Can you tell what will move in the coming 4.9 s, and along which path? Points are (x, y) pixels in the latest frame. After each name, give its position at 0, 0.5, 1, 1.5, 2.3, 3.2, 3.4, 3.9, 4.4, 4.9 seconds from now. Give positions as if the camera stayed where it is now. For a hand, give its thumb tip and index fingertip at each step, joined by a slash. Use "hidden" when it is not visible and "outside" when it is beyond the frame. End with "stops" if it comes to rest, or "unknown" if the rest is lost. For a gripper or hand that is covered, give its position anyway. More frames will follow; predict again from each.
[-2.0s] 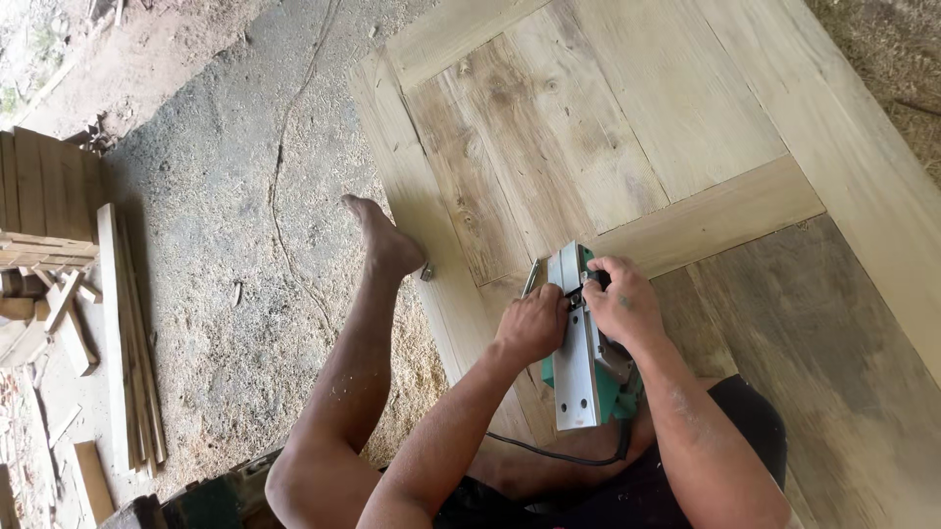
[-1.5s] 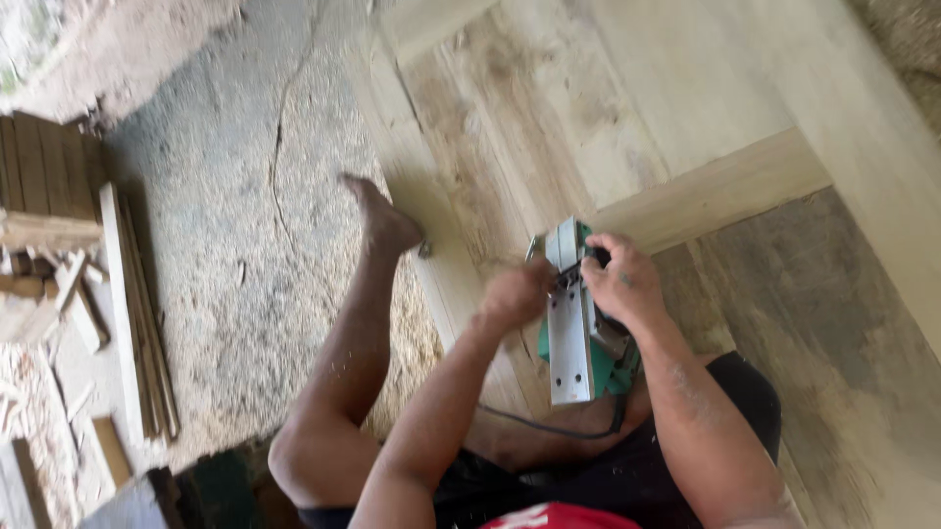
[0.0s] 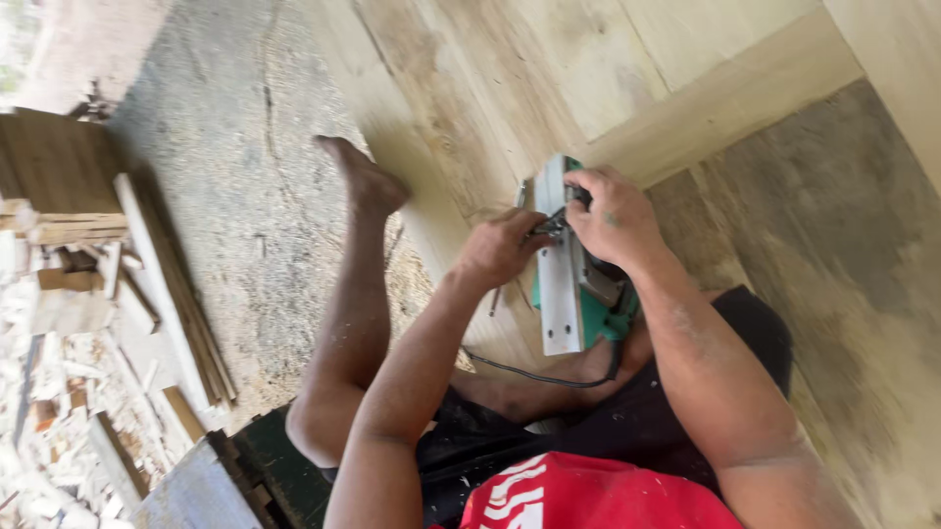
left hand: (550, 239)/(540, 223) (546, 227)/(536, 202) (544, 223)/(534, 220) (548, 217)/(535, 195) (550, 221)/(547, 208) (510, 185)/(518, 215) (511, 209)/(523, 207) (550, 215)/(540, 222) (552, 213)/(541, 227) (549, 226)/(542, 224)
right hand: (573, 202)/(569, 178) (558, 217)/(550, 195) (567, 209)/(553, 189) (563, 209)/(552, 190) (570, 202)/(562, 180) (571, 200)/(564, 179) (570, 201)/(563, 180) (572, 201)/(563, 180) (574, 199)/(567, 178) (576, 199)/(576, 179)

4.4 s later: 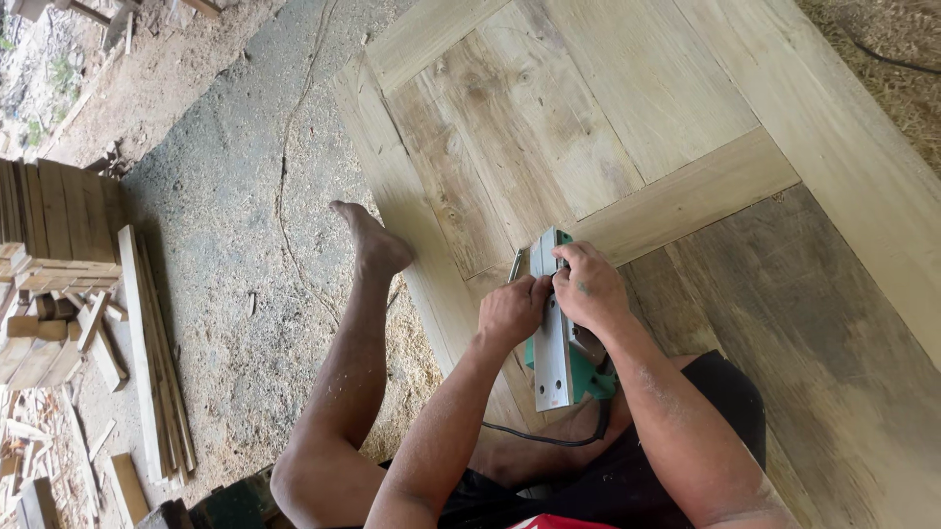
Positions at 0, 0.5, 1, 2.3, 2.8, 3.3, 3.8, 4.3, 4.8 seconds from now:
small metal socket: hidden hidden hidden hidden hidden hidden hidden (519, 283) (535, 299)
left hand: (546, 281)/(534, 294) (542, 292)/(536, 290) (542, 295)/(539, 286) (521, 294)/(522, 282) (539, 299)/(556, 279) (561, 293)/(555, 272) (553, 284)/(536, 296) (522, 288)/(519, 278) (532, 285)/(529, 306)
right hand: (565, 269)/(559, 251) (566, 269)/(567, 252) (567, 271)/(567, 255) (568, 272)/(582, 248) (573, 271)/(579, 252) stops

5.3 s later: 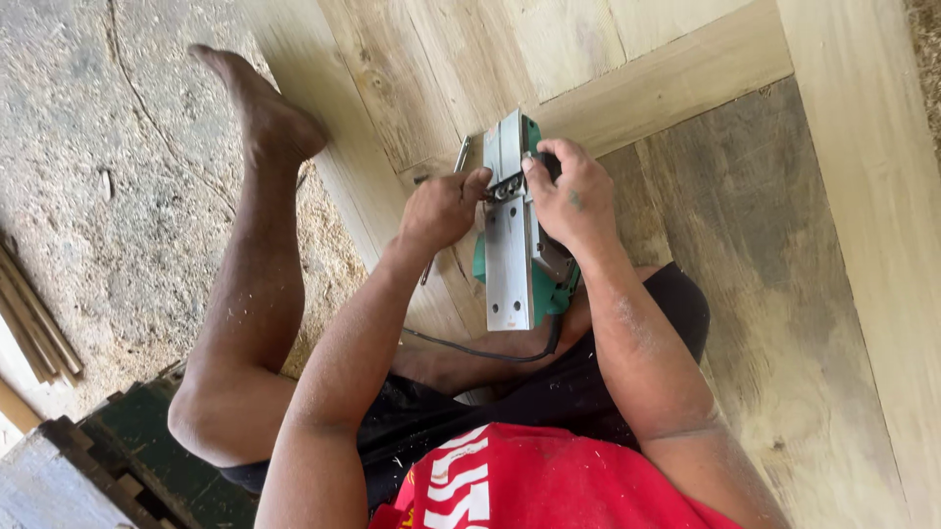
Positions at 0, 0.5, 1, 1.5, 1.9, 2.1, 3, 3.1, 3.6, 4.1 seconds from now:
green electric hand planer: (515, 223) (517, 224) (516, 224) (515, 224) (517, 224) (517, 224) (517, 224) (516, 223) (538, 221) (574, 214)
metal sliding T-handle wrench: (445, 206) (445, 206) (444, 203) (437, 213) (456, 240) (467, 250) (459, 246) (463, 242) (475, 259) (475, 259)
small metal socket: (451, 193) (417, 190) hidden hidden hidden (404, 256) stops
left hand: (484, 177)/(472, 194) (417, 177)/(410, 182) (452, 213)/(435, 205) (447, 213)/(441, 211) (437, 249)/(441, 225) (455, 269)/(455, 276) (466, 262)/(453, 229) (461, 252)/(457, 232) (479, 214)/(490, 200) (531, 235)/(503, 219)
right hand: (530, 161)/(543, 147) (540, 177)/(542, 144) (530, 159)/(543, 150) (537, 160)/(543, 147) (533, 157)/(544, 151) (529, 156)/(542, 151) (539, 166)/(541, 144) (540, 167)/(545, 146) (575, 181)/(572, 146) (606, 141)/(592, 157)

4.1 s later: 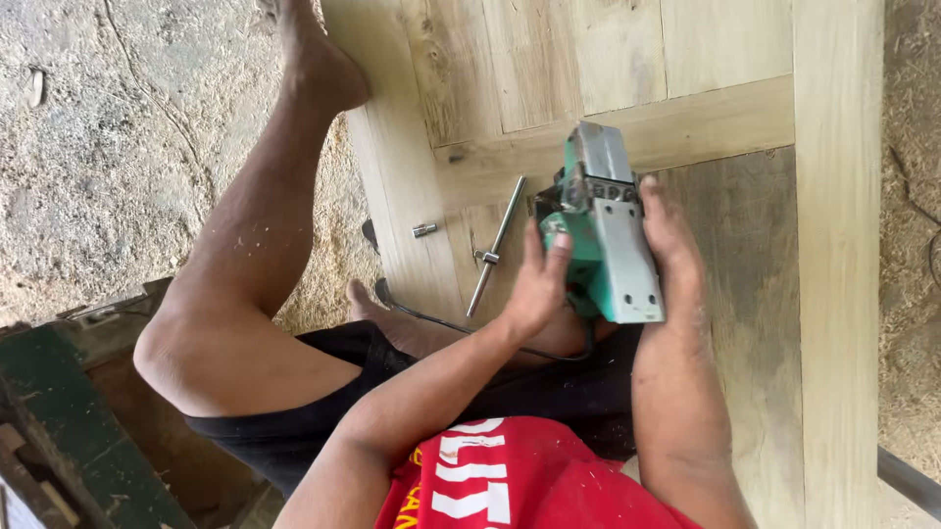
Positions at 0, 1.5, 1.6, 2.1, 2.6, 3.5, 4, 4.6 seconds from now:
green electric hand planer: (603, 225) (561, 271) (561, 270) (561, 274) (556, 272) (565, 275) stops
left hand: (565, 235)/(529, 216) (551, 230)/(548, 220) (556, 231)/(546, 221) (536, 220)/(535, 220) (532, 229)/(530, 229) (545, 224)/(538, 231) (540, 224)/(534, 231) (545, 231)/(541, 233)
right hand: (649, 164)/(625, 177) (609, 233)/(618, 233) (615, 231)/(623, 231) (621, 245)/(626, 222) (617, 244)/(617, 226) (623, 249)/(625, 228) (619, 248)/(622, 237) (606, 264)/(608, 243)

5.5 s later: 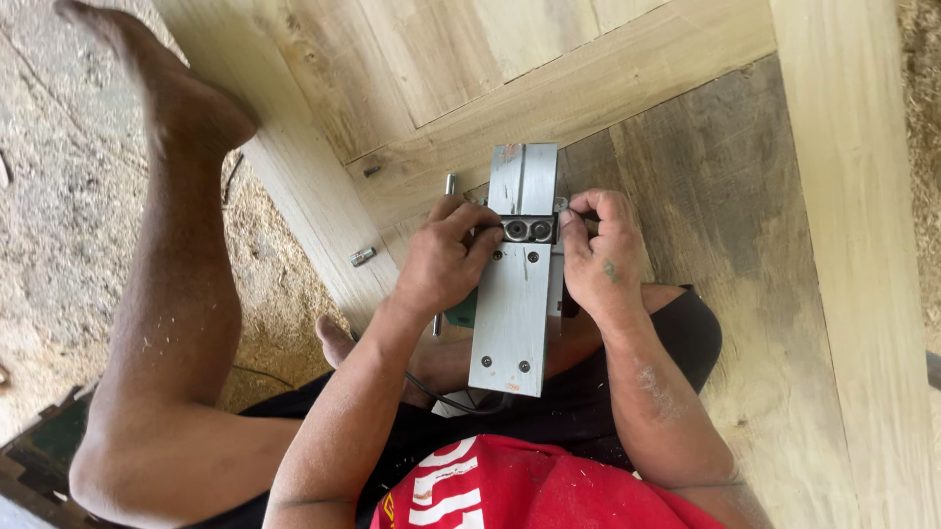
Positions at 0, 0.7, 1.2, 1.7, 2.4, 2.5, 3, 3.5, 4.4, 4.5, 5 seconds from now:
green electric hand planer: (515, 269) (490, 268) (541, 265) (528, 264) (508, 266) (504, 262) (504, 263) (516, 270) (526, 273) (531, 274) (543, 275)
metal sliding T-handle wrench: (444, 254) (444, 254) (444, 254) (423, 237) (455, 248) (466, 244) (427, 223) (459, 256) (471, 199) stops
left hand: (493, 228)/(490, 216) (479, 226)/(465, 213) (454, 258)/(426, 229) (405, 275)/(414, 239) (438, 272)/(465, 231) (443, 263)/(475, 224) (413, 251)/(424, 211) (461, 237)/(462, 220) (496, 229)/(485, 224) (497, 232)/(488, 229) (507, 230)/(507, 227)
right hand: (565, 215)/(576, 207) (517, 227)/(520, 220) (585, 219)/(603, 201) (583, 207)/(581, 208) (574, 220)/(572, 203) (571, 224)/(571, 199) (573, 223)/(572, 202) (574, 225)/(582, 208) (556, 251)/(559, 238) (563, 242)/(567, 234) (582, 234)/(577, 230)

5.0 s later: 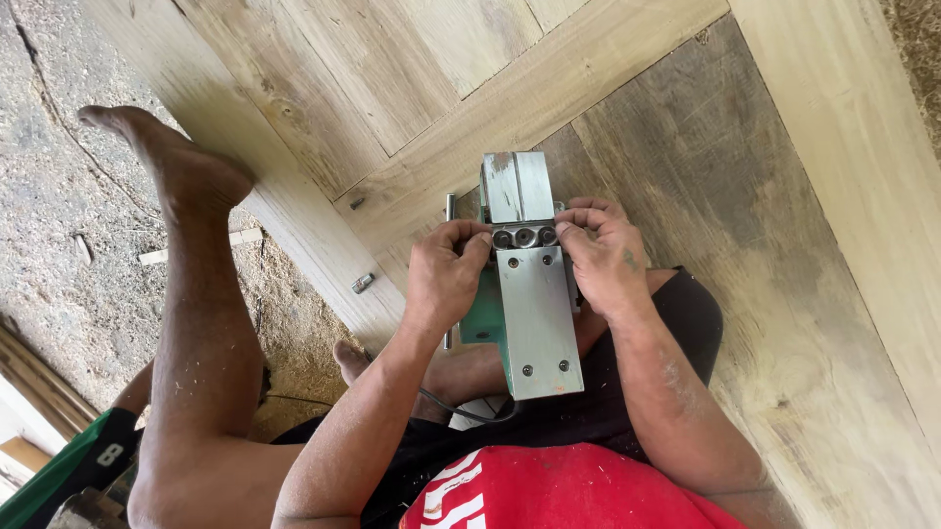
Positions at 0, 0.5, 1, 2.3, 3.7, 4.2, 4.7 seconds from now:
green electric hand planer: (528, 273) (531, 278) (528, 284) (498, 283) (498, 283) (506, 272) (501, 275)
left hand: (483, 235)/(485, 232) (488, 245)/(492, 235) (484, 253)/(484, 239) (449, 245)/(457, 239) (467, 251)/(474, 238) (487, 237)/(482, 218) (475, 241)/(469, 230)
right hand: (560, 227)/(556, 223) (562, 236)/(564, 227) (562, 241)/(552, 237) (545, 252)/(528, 237) (535, 235)/(543, 226) (525, 226)/(530, 218) (519, 236)/(527, 224)

